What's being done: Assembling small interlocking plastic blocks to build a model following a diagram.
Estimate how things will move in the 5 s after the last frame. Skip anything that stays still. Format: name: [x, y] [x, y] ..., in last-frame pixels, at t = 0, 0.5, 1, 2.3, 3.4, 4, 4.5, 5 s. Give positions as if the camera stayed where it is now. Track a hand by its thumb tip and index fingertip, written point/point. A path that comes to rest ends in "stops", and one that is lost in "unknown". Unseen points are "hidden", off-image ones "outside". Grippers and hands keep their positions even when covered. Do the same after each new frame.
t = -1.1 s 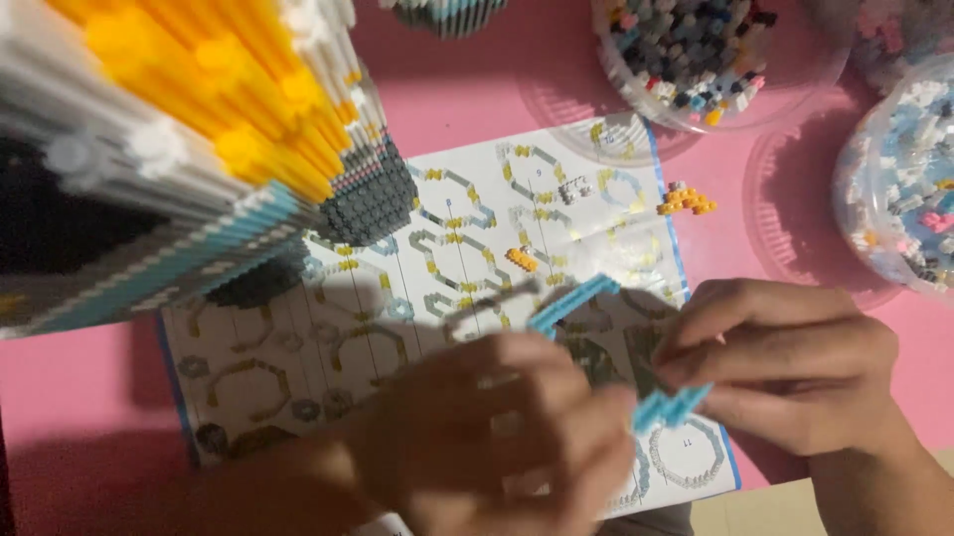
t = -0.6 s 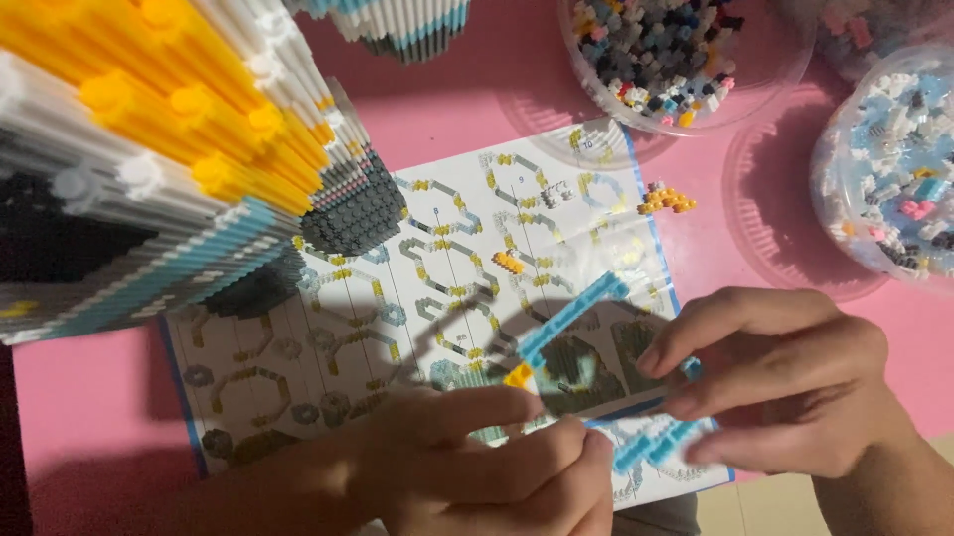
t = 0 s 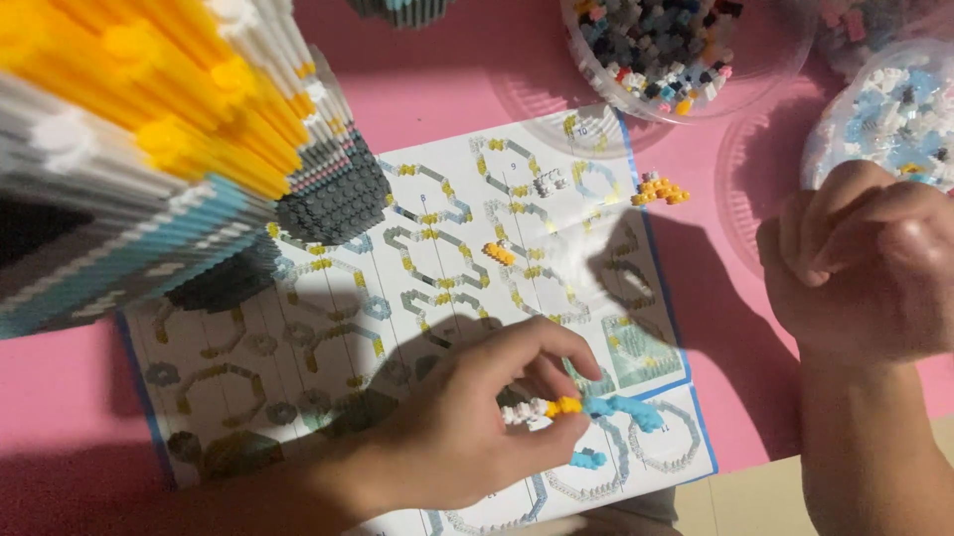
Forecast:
light blue, yellow and white block frame: [574, 417] [570, 398] [569, 380] [577, 405] [573, 425] [613, 418] [588, 454] [576, 440]
left hand: [577, 423]/[590, 385] [574, 408]/[576, 361] [572, 381]/[564, 346] [586, 391]/[592, 368] [591, 399]/[589, 382] [641, 535]/[623, 517] [605, 453]/[598, 423] [615, 442]/[605, 435]
right hand: [900, 235]/[833, 267] [789, 243]/[780, 275] [683, 482]/[665, 482] [638, 428]/[655, 482] [639, 432]/[678, 504] [745, 497]/[674, 466] [685, 481]/[665, 481] [669, 462]/[683, 480]

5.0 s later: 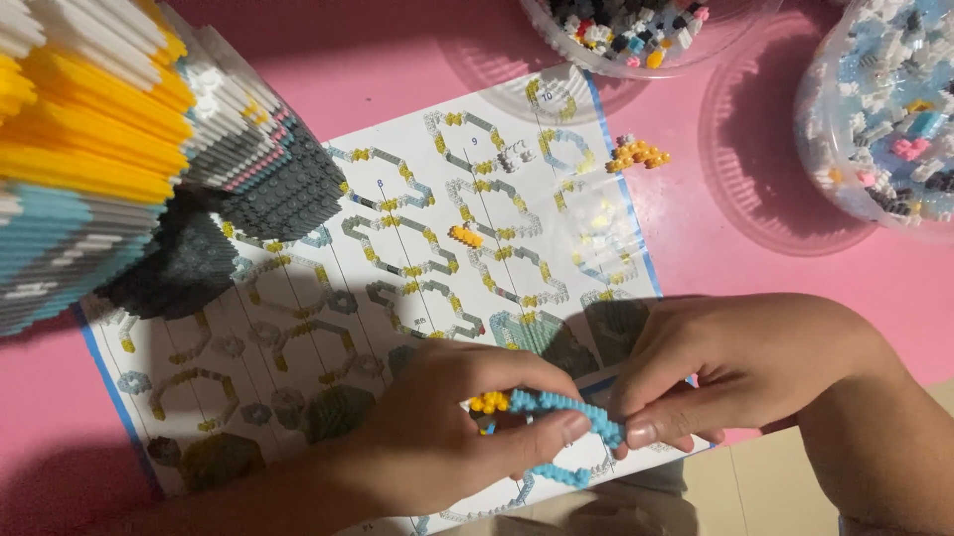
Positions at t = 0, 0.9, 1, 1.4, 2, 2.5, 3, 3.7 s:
light blue, yellow and white block frame: [544, 424] [548, 425] [545, 431] [551, 419] [537, 409] [555, 453] [499, 405] [461, 450]
left hand: [582, 425]/[578, 417] [591, 437]/[565, 403] [599, 446]/[571, 410] [583, 423]/[564, 374] [556, 471]/[579, 460] [544, 468]/[568, 496] [539, 408]/[542, 389] [511, 445]/[506, 438]
right hand: [634, 444]/[657, 460] [627, 443]/[595, 451] [625, 457]/[608, 467] [614, 440]/[614, 451] [643, 459]/[591, 464] [660, 491]/[621, 508] [748, 225]/[719, 253] [745, 121]/[710, 157]

